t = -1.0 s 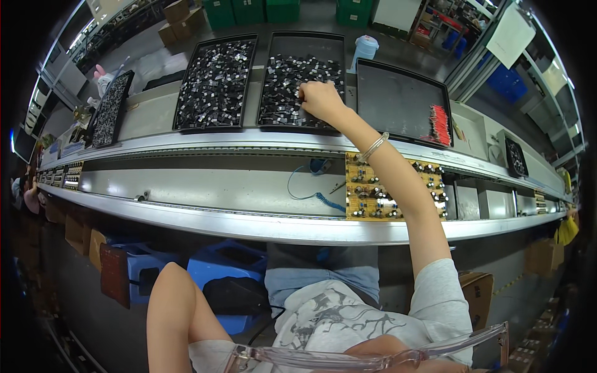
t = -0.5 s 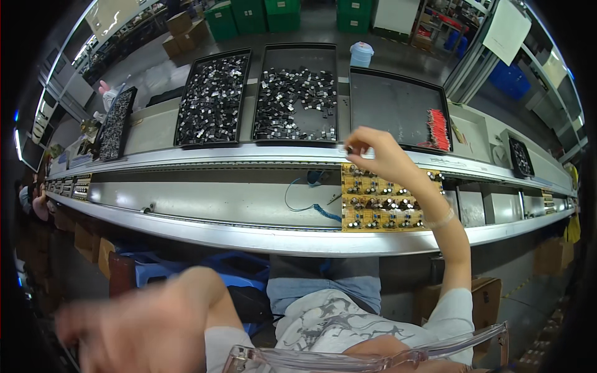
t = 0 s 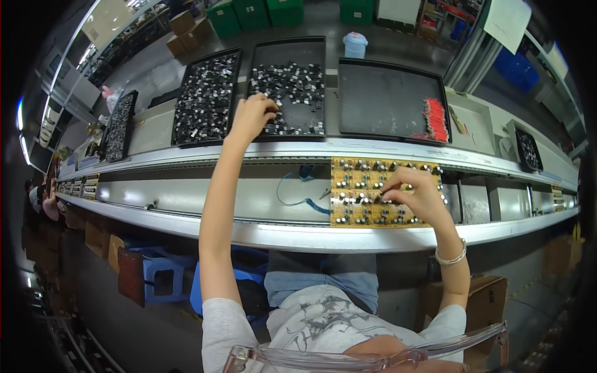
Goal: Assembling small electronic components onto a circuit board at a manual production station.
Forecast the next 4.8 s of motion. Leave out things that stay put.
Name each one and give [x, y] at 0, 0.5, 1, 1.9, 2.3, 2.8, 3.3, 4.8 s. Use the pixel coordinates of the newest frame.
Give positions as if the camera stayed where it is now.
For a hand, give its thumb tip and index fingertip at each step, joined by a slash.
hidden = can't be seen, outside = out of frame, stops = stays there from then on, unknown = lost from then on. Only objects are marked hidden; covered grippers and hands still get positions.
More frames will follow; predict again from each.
small black electronic component: [380, 198] [355, 199] [340, 201] [346, 200] [345, 200] hidden hidden hidden
small black electronic component: [278, 112] [280, 106] [346, 162] [344, 165] [346, 165] [353, 165] [356, 166] hidden
left hand: [274, 115]/[275, 111] [282, 107]/[278, 103] [344, 162]/[343, 158] [341, 164]/[342, 160] [343, 165]/[343, 162] [350, 166]/[349, 162] [351, 167]/[350, 163] [365, 197]/[385, 190]
right hand: [383, 196]/[387, 189] [361, 199]/[365, 195] [346, 202]/[349, 198] [350, 199]/[354, 197] [349, 200]/[354, 197] [391, 197]/[394, 185] [417, 204]/[420, 197] [454, 207]/[460, 194]

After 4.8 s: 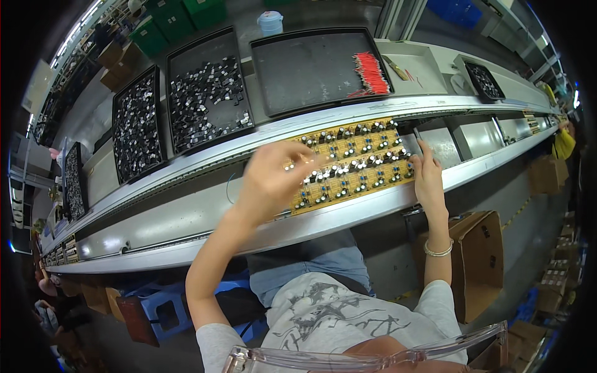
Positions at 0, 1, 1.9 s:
yellow circuit board panel: [349, 165] [262, 184] [260, 182]
left hand: [306, 175]/[323, 162] [289, 348]/[285, 339] [307, 86]/[311, 83]
right hand: [416, 155]/[419, 140] [331, 154]/[314, 138] [301, 139]/[302, 135]

